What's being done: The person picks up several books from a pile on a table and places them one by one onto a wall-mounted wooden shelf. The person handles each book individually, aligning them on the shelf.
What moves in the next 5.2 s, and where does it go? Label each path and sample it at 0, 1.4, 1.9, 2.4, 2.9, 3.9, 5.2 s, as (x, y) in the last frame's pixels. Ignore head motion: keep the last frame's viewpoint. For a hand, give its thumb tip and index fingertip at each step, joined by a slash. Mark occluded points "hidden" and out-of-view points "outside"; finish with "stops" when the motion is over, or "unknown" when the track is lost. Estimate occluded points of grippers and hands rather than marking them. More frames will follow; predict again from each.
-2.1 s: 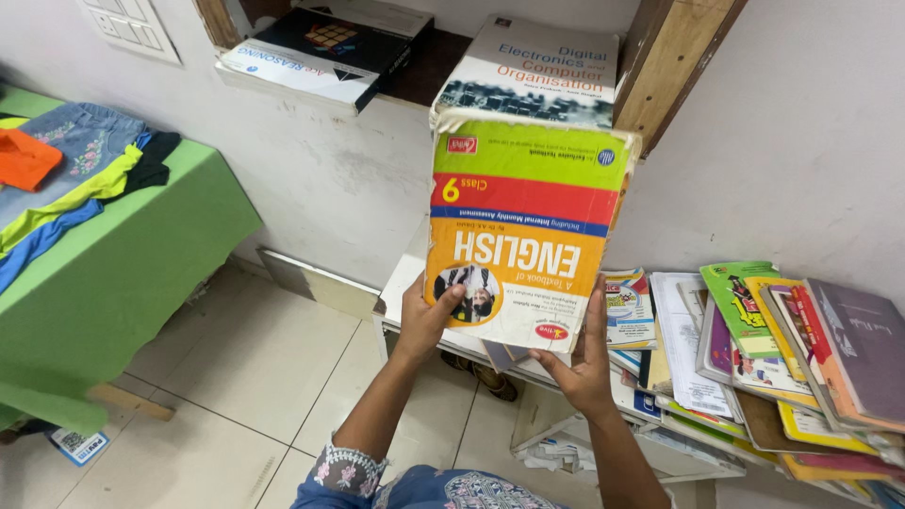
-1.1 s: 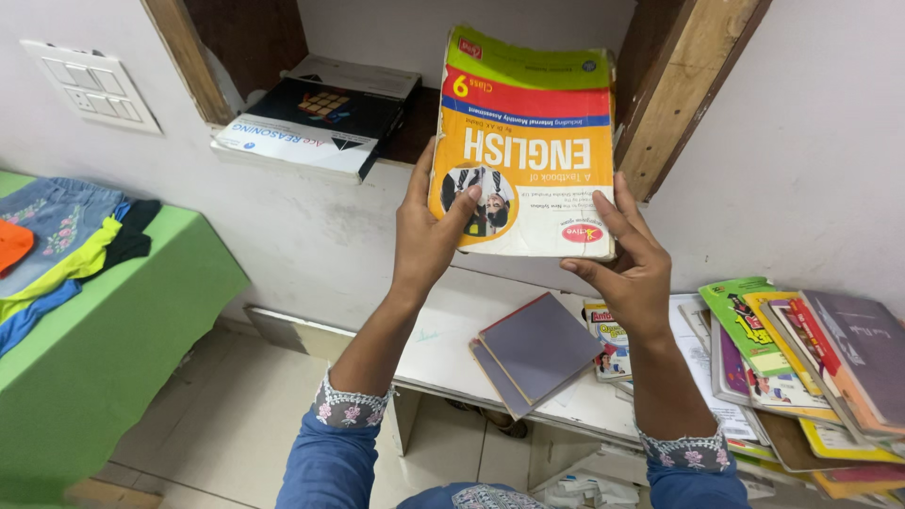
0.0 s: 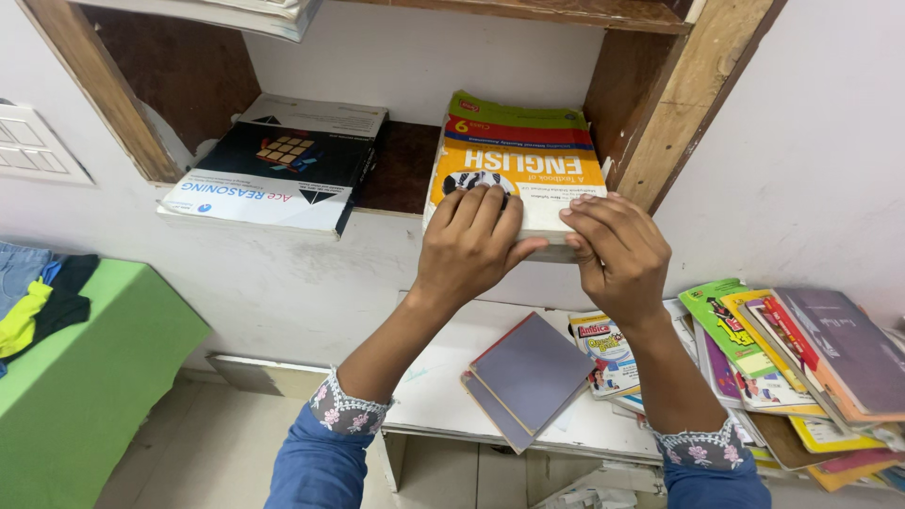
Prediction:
left hand: (548, 240)/(508, 200) (433, 215)/(430, 179) (440, 214)/(428, 173) (428, 201)/(432, 175) (547, 275)/(519, 198) (521, 222)/(507, 190) (503, 216)/(510, 203)
right hand: (562, 229)/(568, 212) (612, 241)/(619, 213) (609, 239)/(627, 214) (589, 222)/(588, 211) (571, 221)/(571, 207) (528, 250)/(535, 182) (545, 246)/(542, 207)

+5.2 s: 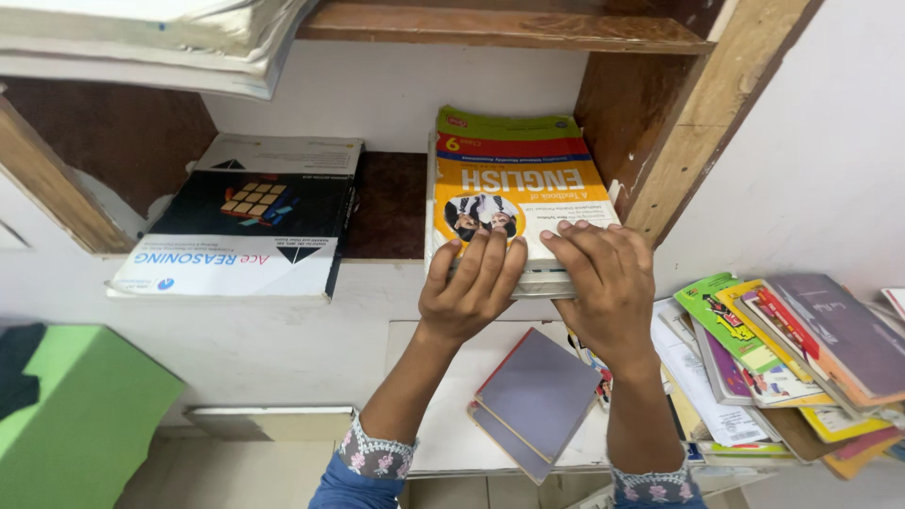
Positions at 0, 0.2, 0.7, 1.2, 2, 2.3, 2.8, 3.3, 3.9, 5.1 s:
purple First Flight book: (840, 329) (840, 329) (840, 329) (840, 329) (840, 329) (840, 329) (834, 323) (819, 322) (783, 325) (735, 320)
left hand: (508, 250)/(515, 235) (515, 265)/(508, 242) (639, 349)/(632, 303) (788, 444)/(776, 383) (818, 412)/(825, 365) (811, 393)/(813, 342) (818, 380)/(812, 334) (842, 363)/(820, 331) (797, 359)/(755, 330) (759, 348)/(727, 332)
right hand: (553, 274)/(550, 237) (551, 287)/(558, 247) (627, 394)/(647, 341) (784, 462)/(820, 415) (806, 403)/(827, 371) (808, 382)/(827, 353) (857, 363)/(862, 345) (878, 350)/(879, 337) (850, 361)/(846, 347) (829, 361)/(830, 326)

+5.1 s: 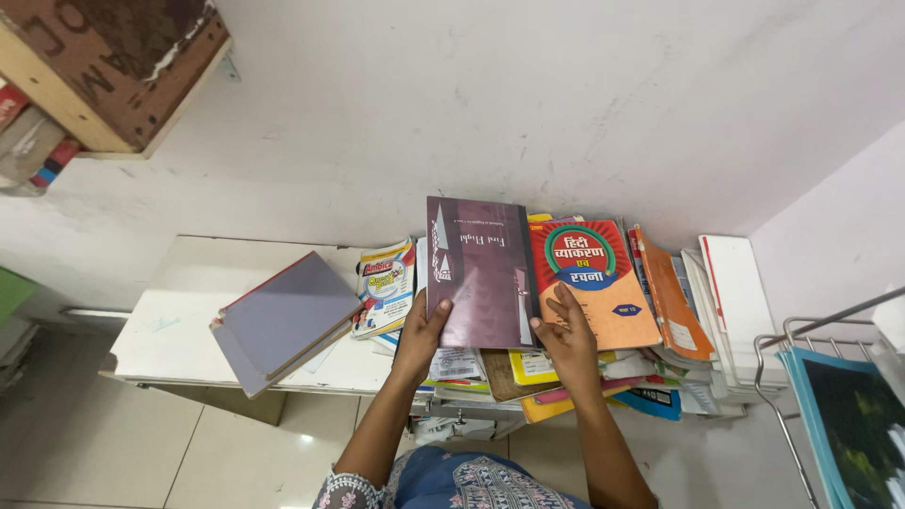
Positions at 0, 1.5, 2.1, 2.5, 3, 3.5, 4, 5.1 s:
purple First Flight book: (481, 271) (300, 298) (168, 337) (96, 283) outside outside outside outside
left hand: (448, 300)/(446, 282) (243, 359)/(258, 337) (96, 418)/(122, 386) (29, 402)/(58, 358) outside outside outside outside
right hand: (535, 321)/(558, 284) (368, 340)/(370, 321) (244, 385)/(248, 366) (183, 336)/(190, 322) (17, 351)/outside outside outside outside

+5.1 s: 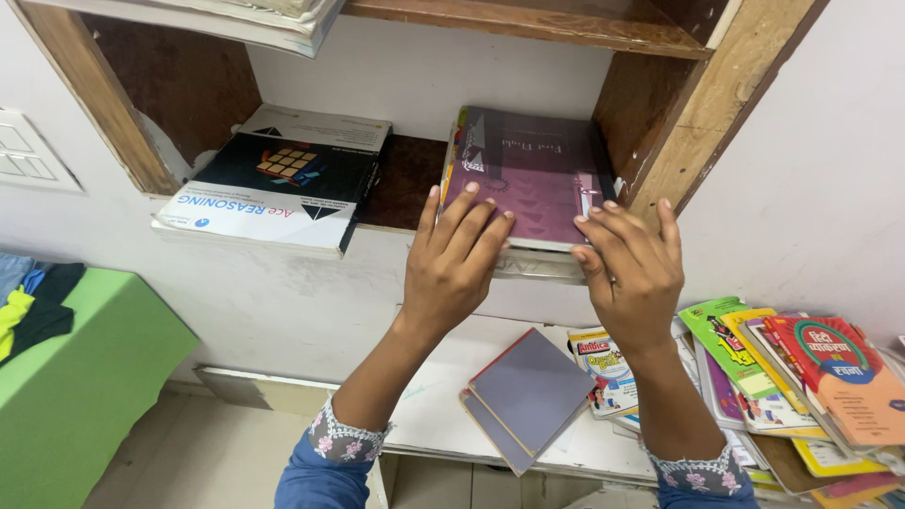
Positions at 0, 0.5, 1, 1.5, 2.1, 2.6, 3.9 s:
purple First Flight book: (529, 177) (525, 165) (530, 168) (533, 163) (536, 164) (534, 158) (556, 164)
left hand: (508, 238)/(507, 213) (496, 228)/(504, 198) (443, 213)/(447, 166) (453, 207)/(451, 164) (550, 283)/(537, 230) (544, 271)/(538, 222) (585, 373)/(573, 340)
right hand: (571, 244)/(581, 222) (566, 232)/(573, 207) (610, 260)/(630, 214) (610, 252)/(634, 203) (560, 271)/(584, 230) (559, 265)/(576, 229) (611, 378)/(645, 348)

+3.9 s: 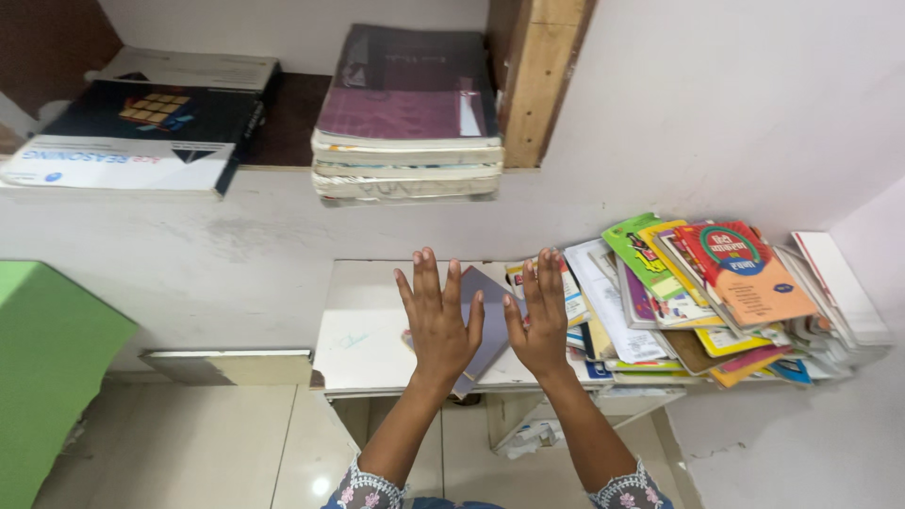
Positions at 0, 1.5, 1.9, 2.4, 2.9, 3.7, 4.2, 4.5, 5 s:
red and peach Hindi grammar book: (744, 271) (744, 271) (744, 271) (735, 263) (713, 268) (687, 271) (669, 256) (648, 258) (612, 276)
left hand: (479, 293)/(452, 260) (724, 373)/(713, 326) (739, 356)/(729, 313) (759, 326)/(750, 284) (726, 304)/(686, 283) (696, 289)/(677, 288) (682, 287)/(665, 281) (663, 296)/(646, 288) (622, 330)/(599, 314)
right hand: (507, 296)/(529, 261) (712, 333)/(743, 309) (743, 316)/(757, 295) (768, 279)/(786, 260) (737, 292)/(749, 269) (754, 286)/(755, 268) (730, 286)/(707, 281) (710, 287)/(691, 280) (677, 313)/(657, 298)

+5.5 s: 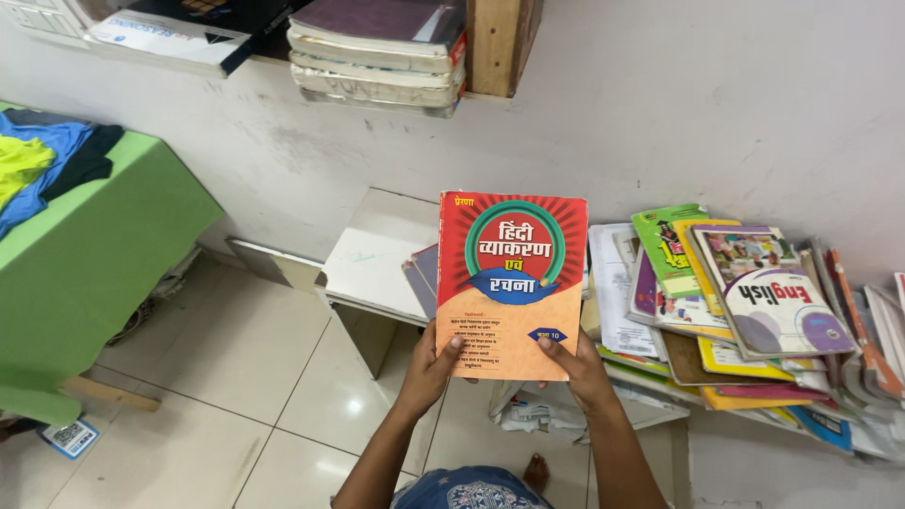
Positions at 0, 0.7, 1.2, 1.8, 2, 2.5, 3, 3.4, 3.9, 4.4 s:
red and peach Hindi grammar book: (511, 286) (443, 281) (441, 241) (456, 206) (455, 188) (447, 105) (390, 43) (396, 22) (413, 1) (424, 4)
left hand: (457, 335)/(463, 319) (377, 336)/(388, 324) (376, 290)/(382, 271) (377, 288)/(321, 223) (355, 269)/(305, 197) (297, 193)/(289, 128) (241, 92)/(222, 35) (255, 55)/(269, 35) (278, 19)/(304, 10) (279, 25)/outside
right hand: (543, 338)/(541, 319) (467, 332)/(467, 315) (465, 288)/(465, 271) (450, 259)/(452, 245) (432, 249)/(439, 235) (433, 158)/(444, 150) (366, 69)/(465, 25) (338, 46)/(357, 33) (363, 24)/(386, 10) (426, 53)/(442, 22)

